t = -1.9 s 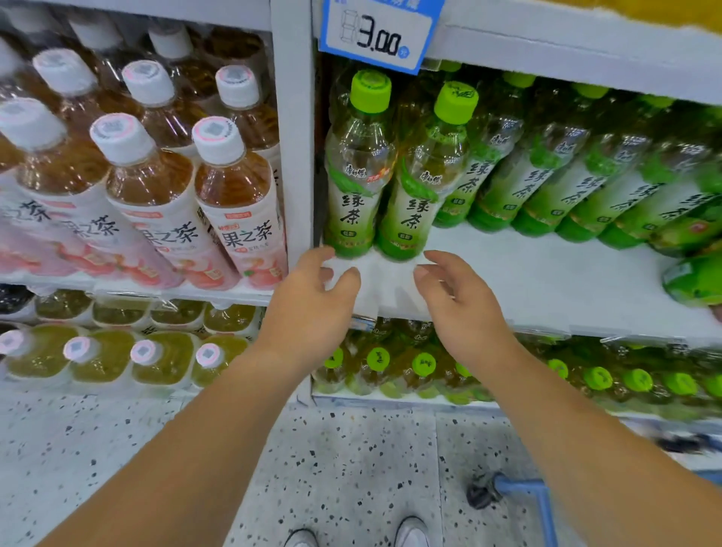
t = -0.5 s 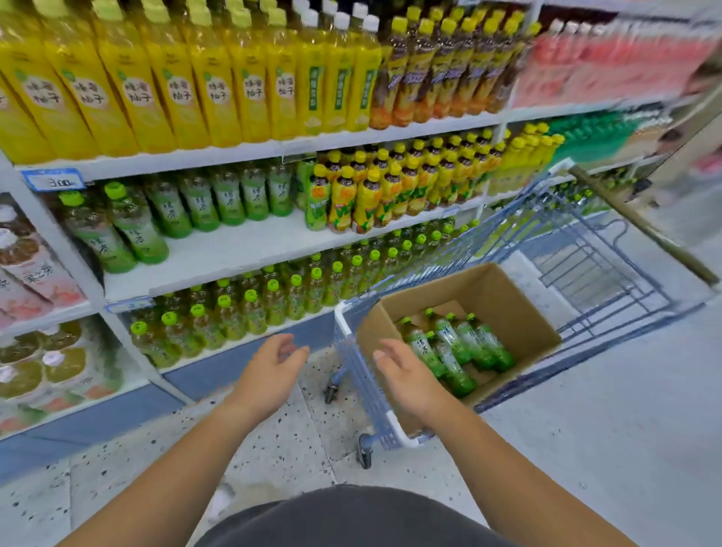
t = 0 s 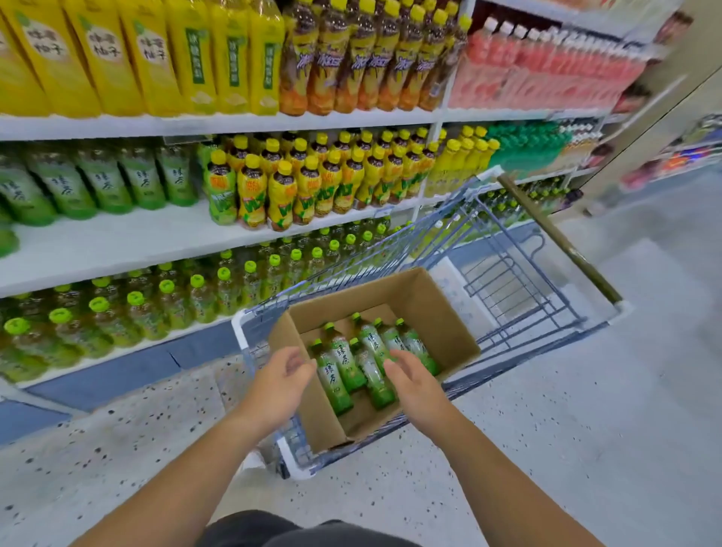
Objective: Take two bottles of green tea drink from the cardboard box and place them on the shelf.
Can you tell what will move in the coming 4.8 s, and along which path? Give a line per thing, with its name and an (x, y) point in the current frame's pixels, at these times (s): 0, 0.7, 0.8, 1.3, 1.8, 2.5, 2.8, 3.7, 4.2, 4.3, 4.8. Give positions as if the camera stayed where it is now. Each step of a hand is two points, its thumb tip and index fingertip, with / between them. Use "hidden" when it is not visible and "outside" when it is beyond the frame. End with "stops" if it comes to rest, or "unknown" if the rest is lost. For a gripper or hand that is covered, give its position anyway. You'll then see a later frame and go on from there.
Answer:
green tea bottle with green cap: (344, 358) (344, 358) (344, 358) (344, 358) (346, 351) (358, 354) (363, 357) (83, 419) outside outside outside
green tea bottle with green cap: (371, 339) (371, 339) (371, 339) (371, 339) (371, 338) (388, 350) (393, 348) (229, 360) (92, 315) (88, 300) (87, 233)
left hand: (313, 354)/(302, 343) (358, 343)/(348, 347) (355, 349)/(345, 352) (353, 362)/(339, 365) (353, 363)/(347, 367) (368, 365)/(361, 363) (374, 368)/(363, 365) (127, 420)/(71, 410) outside outside (24, 251)/outside
right hand: (386, 358)/(387, 346) (390, 340)/(393, 339) (386, 341)/(390, 340) (377, 350)/(383, 351) (372, 356)/(382, 346) (386, 361)/(393, 352) (392, 364)/(399, 357) (222, 389)/(232, 373) (76, 350)/(95, 317) (74, 328)/(91, 295) (82, 259)/(92, 237)

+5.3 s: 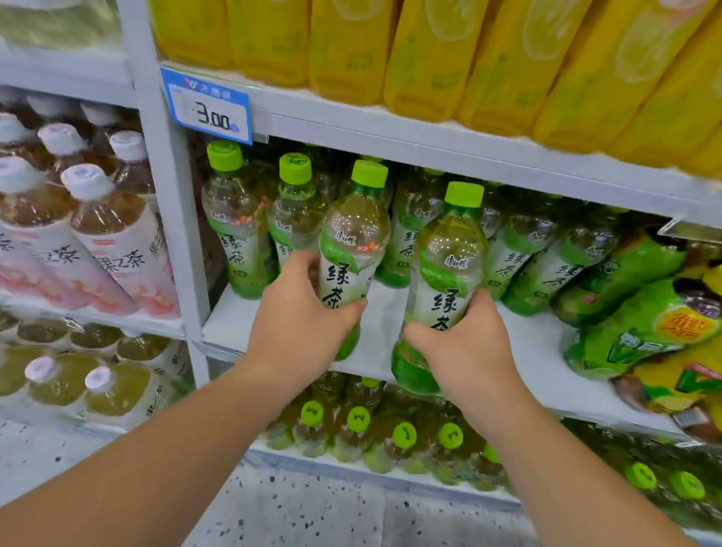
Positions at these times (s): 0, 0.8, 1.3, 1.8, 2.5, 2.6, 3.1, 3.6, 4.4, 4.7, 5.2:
green tea bottle with green cap: (349, 259) (349, 276) (355, 255) (357, 238) (356, 240) (357, 239) (355, 241) (354, 251) stops
green tea bottle with green cap: (442, 289) (436, 299) (425, 272) (420, 251) (419, 251) (419, 251) (417, 252) (413, 262) stops
left hand: (367, 301)/(333, 264) (357, 342)/(329, 296) (357, 321)/(332, 298) (358, 300)/(338, 311) (358, 299)/(332, 306) (358, 298)/(332, 302) (355, 299)/(325, 301) (328, 322)/(312, 304) outside unknown
right hand: (405, 327)/(436, 293) (391, 355)/(419, 312) (385, 331)/(412, 304) (382, 311)/(410, 286) (384, 311)/(405, 287) (385, 310)/(405, 287) (387, 313)/(405, 287) (394, 326)/(411, 308) outside unknown

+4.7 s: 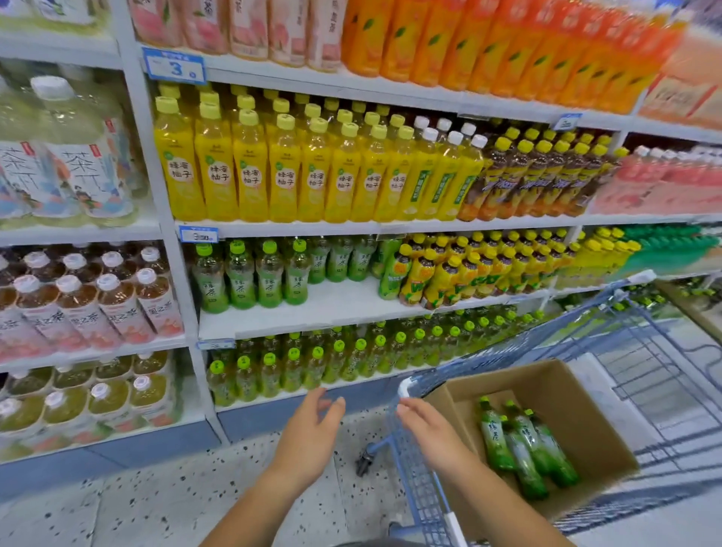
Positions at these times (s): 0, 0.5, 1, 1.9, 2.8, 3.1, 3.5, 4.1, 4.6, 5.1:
green tea bottle with green cap: (494, 435) (494, 435) (494, 435) (492, 434) (486, 432) (499, 423) (519, 427) (492, 406) (378, 373) (301, 313)
green tea bottle with green cap: (522, 458) (522, 458) (522, 458) (518, 453) (516, 446) (538, 436) (571, 434) (553, 407) (439, 373) (359, 315)
left hand: (341, 393)/(325, 380) (489, 446)/(471, 440) (523, 418)/(508, 413) (498, 438)/(487, 435) (499, 440)/(484, 438) (512, 440)/(505, 440) (536, 442)/(527, 431) (509, 416)/(494, 404) (400, 385)/(384, 373) (316, 325)/(303, 314)
right hand: (397, 406)/(396, 400) (546, 460)/(533, 456) (560, 448)/(551, 446) (522, 462)/(531, 467) (509, 450)/(514, 448) (530, 442)/(534, 442) (562, 441)/(570, 438) (541, 415)/(547, 405) (426, 381)/(436, 367) (344, 319)/(361, 315)

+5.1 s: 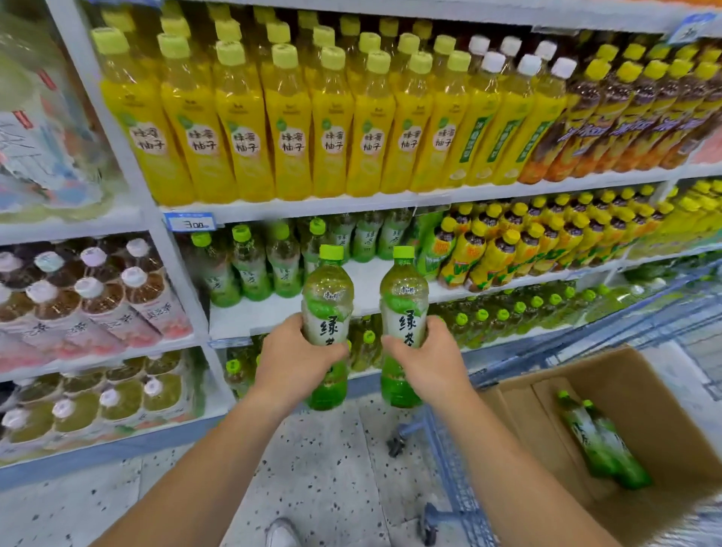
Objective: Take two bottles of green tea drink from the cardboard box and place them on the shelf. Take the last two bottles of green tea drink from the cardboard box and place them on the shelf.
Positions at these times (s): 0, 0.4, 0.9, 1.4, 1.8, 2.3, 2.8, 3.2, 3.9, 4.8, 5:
green tea bottle with green cap: (327, 327) (333, 290) (338, 258) (335, 255) (335, 246) (338, 235) (336, 233) (338, 235) (349, 241) (344, 245) (344, 245)
green tea bottle with green cap: (403, 326) (390, 292) (388, 266) (388, 268) (386, 259) (380, 242) (378, 240) (380, 239) (382, 242) (376, 248) (376, 248)
left hand: (347, 343)/(329, 328) (355, 300)/(341, 292) (361, 283)/(348, 275) (355, 298)/(331, 281) (350, 294)/(332, 288) (353, 282)/(339, 296) (354, 278)/(335, 285) (352, 278)/(337, 287) (349, 284)/(338, 295) (358, 366)/(348, 357) (391, 403)/(379, 390)
right hand: (383, 333)/(405, 326) (375, 300)/(390, 295) (368, 282)/(385, 262) (369, 301)/(386, 272) (370, 296)/(379, 277) (365, 281)/(372, 264) (365, 276)/(371, 259) (365, 282)/(373, 261) (368, 279)/(371, 266) (408, 362)/(410, 354) (452, 407)/(452, 393)

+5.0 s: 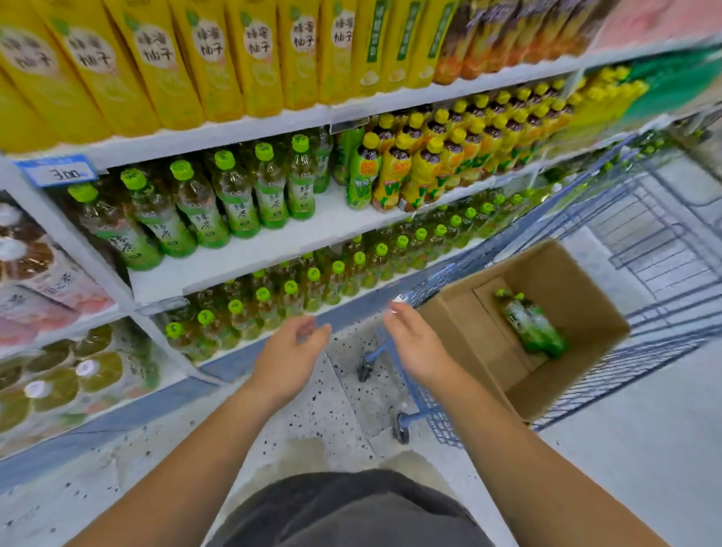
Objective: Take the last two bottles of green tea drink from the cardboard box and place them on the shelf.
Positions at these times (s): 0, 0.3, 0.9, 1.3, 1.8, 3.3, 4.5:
green tea bottle with green cap: (520, 321) (520, 321) (520, 321) (520, 321) (520, 321) (492, 335) (525, 381)
green tea bottle with green cap: (543, 326) (543, 326) (543, 326) (543, 326) (543, 326) (527, 329) (597, 323)
left hand: (329, 320)/(319, 313) (421, 346)/(404, 334) (565, 335)/(534, 332) (563, 320)/(530, 321) (526, 330)/(512, 332) (506, 334)/(488, 334) (549, 372)/(509, 375)
right hand: (389, 312)/(390, 302) (492, 360)/(489, 343) (658, 352)/(642, 344) (633, 328)/(624, 324) (560, 325)/(562, 326) (522, 345)/(523, 337) (598, 356)/(576, 329)

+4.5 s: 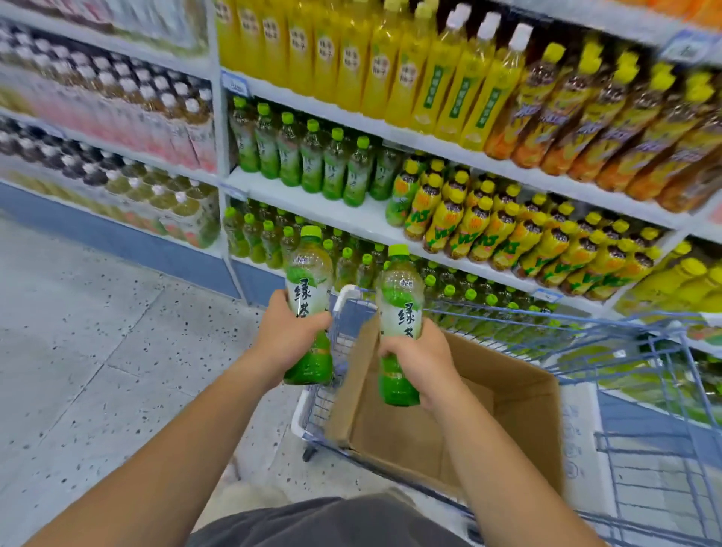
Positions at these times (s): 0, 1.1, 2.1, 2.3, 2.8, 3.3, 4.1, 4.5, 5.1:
green tea bottle with green cap: (308, 306) (242, 173) (327, 179) (325, 181) (332, 181) (333, 180) (321, 180) (267, 168) (239, 150)
green tea bottle with green cap: (399, 325) (313, 193) (371, 190) (373, 194) (377, 190) (382, 186) (369, 186) (363, 186) (363, 186)
left hand: (330, 317)/(310, 304) (255, 175)/(246, 166) (330, 190)/(330, 173) (330, 195)/(327, 175) (328, 206)/(327, 176) (328, 206)/(327, 178) (315, 202)/(315, 182) (266, 188)/(258, 172) (240, 172)/(231, 156)
right hand: (381, 351)/(392, 331) (298, 201)/(315, 198) (361, 194)/(374, 187) (361, 196)/(379, 191) (360, 208)/(378, 207) (368, 204)/(387, 208) (355, 200)/(370, 199) (260, 176)/(267, 168) (236, 162)/(242, 155)

